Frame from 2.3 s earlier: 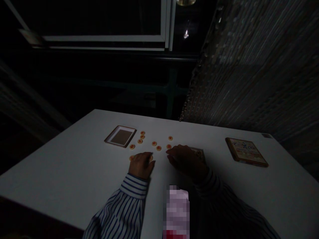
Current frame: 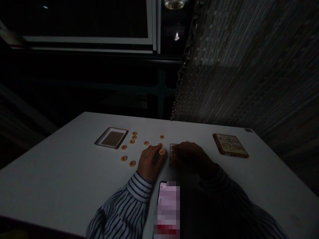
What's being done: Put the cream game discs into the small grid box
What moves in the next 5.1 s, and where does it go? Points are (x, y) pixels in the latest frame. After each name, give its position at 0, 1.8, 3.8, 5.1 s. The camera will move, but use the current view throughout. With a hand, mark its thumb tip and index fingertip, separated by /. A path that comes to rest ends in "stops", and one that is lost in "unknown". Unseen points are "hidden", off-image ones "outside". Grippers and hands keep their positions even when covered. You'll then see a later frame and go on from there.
cream game disc: (162, 152) (172, 149) (171, 151) (170, 153)
left hand: (163, 154)/(162, 148) (171, 155)/(169, 148) (173, 155)/(172, 151) (169, 152)/(169, 151)

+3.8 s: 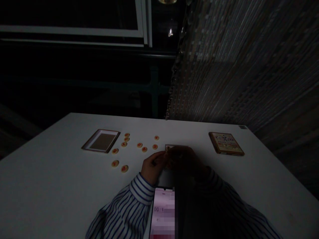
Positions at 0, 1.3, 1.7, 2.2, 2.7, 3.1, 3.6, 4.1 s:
right hand: (169, 155)/(168, 158) (167, 158)/(165, 159) (168, 160)/(166, 157) (173, 159)/(173, 156) (174, 162)/(176, 159) (175, 162)/(178, 159) stops

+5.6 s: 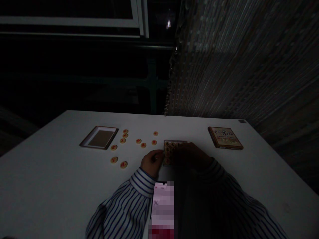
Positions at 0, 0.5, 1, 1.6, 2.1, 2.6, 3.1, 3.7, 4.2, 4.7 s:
left hand: (163, 155)/(163, 152) (163, 156)/(163, 152) (162, 154)/(163, 152) (155, 155)/(155, 152) (128, 155)/(128, 151) (104, 157)/(106, 153) (113, 160)/(113, 156) (116, 161)/(115, 155) (114, 160)/(114, 154) (112, 159)/(110, 154)
right hand: (174, 158)/(177, 156) (174, 159)/(177, 156) (180, 152)/(179, 148) (180, 141)/(176, 139) (169, 140)/(166, 138) (146, 146)/(144, 146) (127, 156)/(125, 154) (127, 162)/(124, 158) (127, 162)/(124, 158) (127, 160)/(124, 155)

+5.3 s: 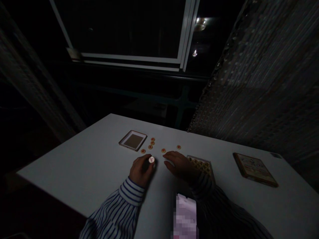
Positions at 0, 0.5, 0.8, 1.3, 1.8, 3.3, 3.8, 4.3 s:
cream game disc: (152, 160) (160, 159) (167, 159) (177, 158) (185, 162) (191, 172) (190, 172) (189, 170)
left hand: (153, 162)/(150, 156) (162, 162)/(160, 155) (169, 162)/(167, 155) (179, 161)/(178, 154) (188, 163)/(186, 158) (193, 172)/(192, 169) (192, 171)/(189, 168) (190, 170)/(186, 166)
right hand: (166, 163)/(162, 157) (176, 164)/(171, 157) (182, 163)/(177, 157) (190, 163)/(186, 159) (200, 168)/(196, 161) (198, 175)/(193, 171) (197, 173)/(191, 170) (196, 174)/(191, 169)

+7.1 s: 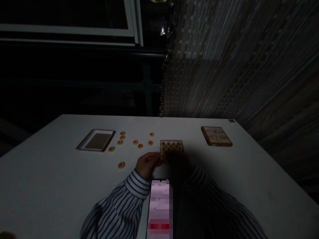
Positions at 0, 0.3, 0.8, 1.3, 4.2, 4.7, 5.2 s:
right hand: (165, 156)/(161, 155) (164, 156)/(161, 155) (164, 157)/(162, 154) (171, 152)/(171, 151) unknown

